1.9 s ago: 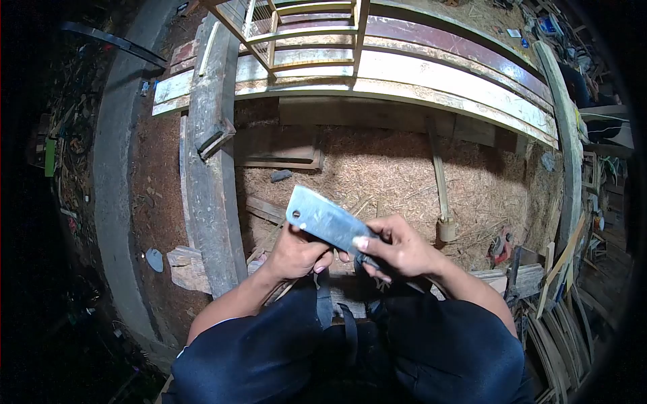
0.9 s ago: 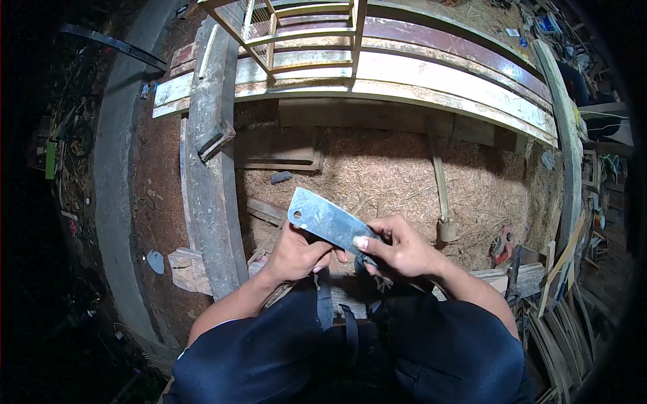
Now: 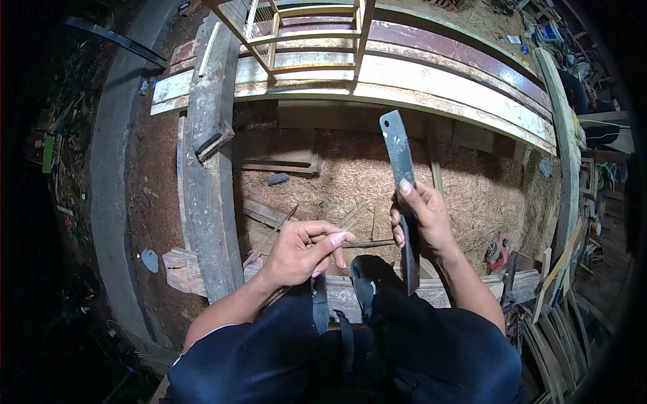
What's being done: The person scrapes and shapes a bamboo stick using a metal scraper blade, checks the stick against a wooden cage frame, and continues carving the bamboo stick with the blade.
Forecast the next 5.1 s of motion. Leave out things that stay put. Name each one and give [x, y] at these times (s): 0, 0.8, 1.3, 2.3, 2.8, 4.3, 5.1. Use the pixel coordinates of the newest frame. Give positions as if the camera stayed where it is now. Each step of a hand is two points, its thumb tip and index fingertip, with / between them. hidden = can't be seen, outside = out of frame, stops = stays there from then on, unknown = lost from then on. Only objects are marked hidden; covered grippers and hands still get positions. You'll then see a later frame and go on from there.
metal cleaver blade: [404, 182] [391, 187] [402, 181] [410, 182] [398, 185] [412, 198] [412, 196]
thin bamboo stick: [318, 252] [332, 245] [338, 236] [264, 155] [232, 144] outside outside
left hand: [339, 237]/[352, 241] [339, 233]/[351, 242] [347, 238]/[355, 240] [158, 152]/[145, 138] [193, 141]/[195, 125] outside outside
right hand: [402, 185]/[398, 199] [371, 210]/[377, 201] [378, 197]/[388, 193] [402, 167]/[402, 169] [389, 174]/[388, 179] [407, 184]/[406, 187] [407, 181]/[406, 183]

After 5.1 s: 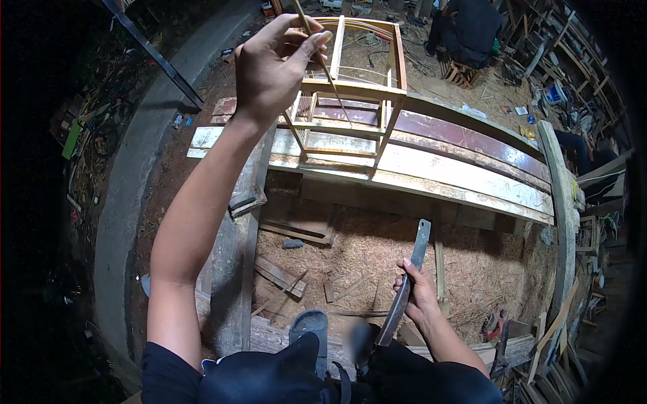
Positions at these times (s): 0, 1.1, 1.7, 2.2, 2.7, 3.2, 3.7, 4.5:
metal cleaver blade: [411, 273] [413, 272] [411, 270] [411, 270] [411, 271] [413, 272] [414, 270] [443, 226]
thin bamboo stick: [319, 57] [327, 52] [342, 50] [342, 50] [342, 52] [282, 50] [252, 58] [299, 179]
left hand: [319, 39]/[324, 26] [328, 40]/[335, 24] [349, 33]/[350, 23] [348, 36]/[349, 29] [343, 36]/[348, 29] [299, 55]/[301, 48] [273, 59]/[274, 54] [247, 153]/[250, 154]
right hand: [408, 260]/[407, 262] [410, 258]/[408, 261] [407, 257]/[404, 260] [408, 256]/[405, 260] [408, 257]/[406, 260] [409, 259]/[409, 263] [413, 255]/[412, 263] [417, 214]/[405, 219]

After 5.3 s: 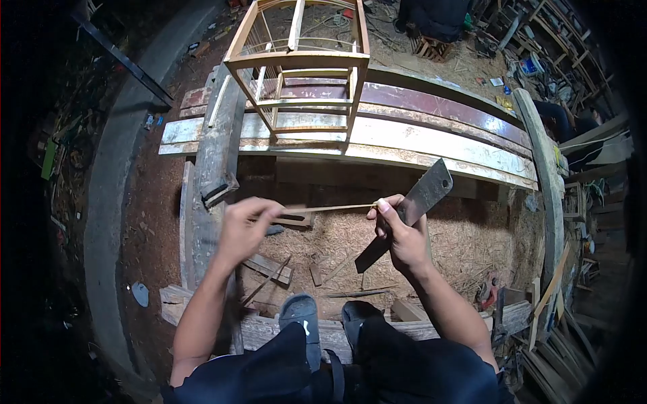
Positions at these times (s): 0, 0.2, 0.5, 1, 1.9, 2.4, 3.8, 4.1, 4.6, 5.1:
metal cleaver blade: [413, 205] [405, 212] [407, 221] [393, 249] [337, 251] [329, 259] [328, 261] [336, 250] [328, 255] [329, 255]
thin bamboo stick: [298, 210] [320, 247] [321, 275] [303, 288] [289, 315] [286, 320] stops
left hand: [278, 210]/[278, 207] [328, 248]/[336, 237] [337, 265]/[347, 242] [323, 264]/[333, 243] [317, 271]/[322, 263] [319, 276]/[323, 274] [319, 277]/[316, 279] [320, 274]/[317, 274] [320, 273]/[316, 276] [322, 273]/[314, 279]
right hand: [383, 201]/[378, 209] [376, 211]/[371, 218] [389, 215]/[381, 224] [411, 245]/[374, 269] [353, 272]/[344, 244] [350, 283]/[337, 252] [348, 282]/[335, 254] [349, 280]/[339, 249] stops

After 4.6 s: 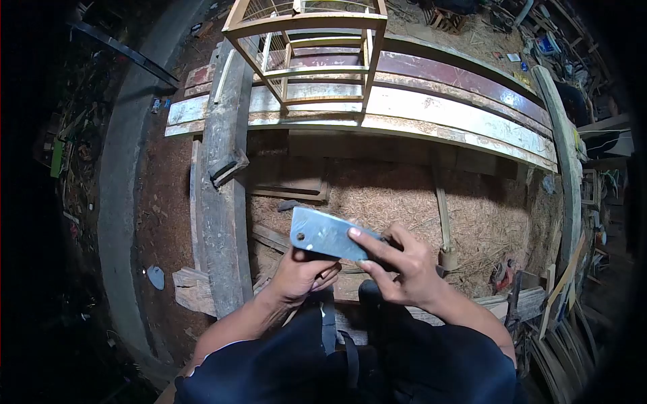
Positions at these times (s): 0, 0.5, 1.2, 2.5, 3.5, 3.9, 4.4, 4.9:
metal cleaver blade: [346, 238] [348, 238] [352, 236] [351, 237] [357, 247] [353, 263] [372, 243] [357, 262]
thin bamboo stick: [296, 308] [297, 309] [297, 310] [297, 311] [300, 305] [312, 295] [327, 282] [321, 289]
left hand: [337, 257]/[333, 260] [339, 257]/[331, 264] [340, 257]/[333, 267] [337, 262]/[322, 273] [336, 268]/[337, 247] [341, 278]/[336, 283] [347, 276]/[349, 265] [341, 278]/[341, 278]
right hand: [368, 261]/[360, 228] [369, 263]/[359, 229] [370, 262]/[363, 228] [370, 265]/[362, 230] [367, 275]/[376, 241] [366, 270]/[356, 273] [381, 252]/[376, 260] [368, 270]/[367, 279]

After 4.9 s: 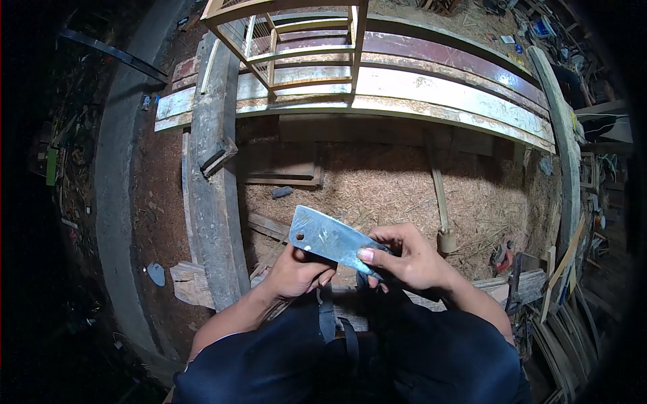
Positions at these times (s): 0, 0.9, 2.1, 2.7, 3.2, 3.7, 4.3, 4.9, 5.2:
metal cleaver blade: [349, 246] [356, 235] [366, 225] [376, 209] [346, 249] [350, 245] [380, 207] [366, 214] [350, 245]
thin bamboo stick: [313, 276] [303, 289] [318, 265] [321, 263] [303, 290] [304, 288] [320, 261] [319, 265] [304, 289]
left hand: [334, 263]/[334, 264] [334, 258]/[341, 244] [338, 253]/[338, 257] [339, 252]/[342, 251] [333, 261]/[346, 243] [335, 254]/[338, 242] [337, 250]/[344, 248] [333, 255]/[340, 244] [332, 257]/[339, 243]
right hand: [361, 254]/[361, 264] [368, 244]/[368, 257] [378, 233]/[378, 246] [385, 220]/[379, 232] [358, 257]/[362, 265] [362, 251]/[363, 263] [386, 216]/[383, 231] [376, 223]/[374, 237] [361, 249]/[367, 258]

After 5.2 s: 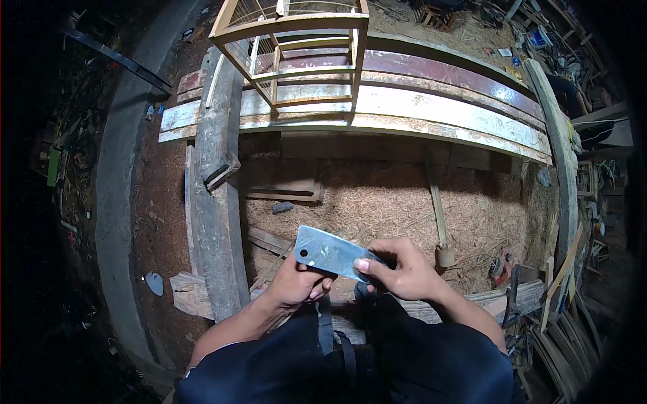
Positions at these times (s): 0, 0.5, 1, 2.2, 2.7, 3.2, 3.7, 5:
metal cleaver blade: [348, 259] [363, 232] [353, 244] [354, 247] [347, 250] [345, 256] [352, 245] [354, 239]
thin bamboo stick: [303, 300] [319, 277] [307, 292] [301, 300] [301, 301] [296, 305] [305, 294] [294, 292]
left hand: [331, 270]/[337, 257] [335, 266]/[340, 263] [332, 266]/[343, 261] [334, 268]/[343, 261] [334, 262]/[338, 262] [333, 263]/[347, 246] [332, 264]/[347, 252] [329, 248]/[335, 247]
right hand: [359, 263]/[364, 271] [370, 238]/[374, 252] [364, 250]/[366, 257] [363, 250]/[367, 258] [358, 251]/[364, 256] [355, 258]/[363, 264] [362, 248]/[367, 255] [350, 255]/[361, 226]

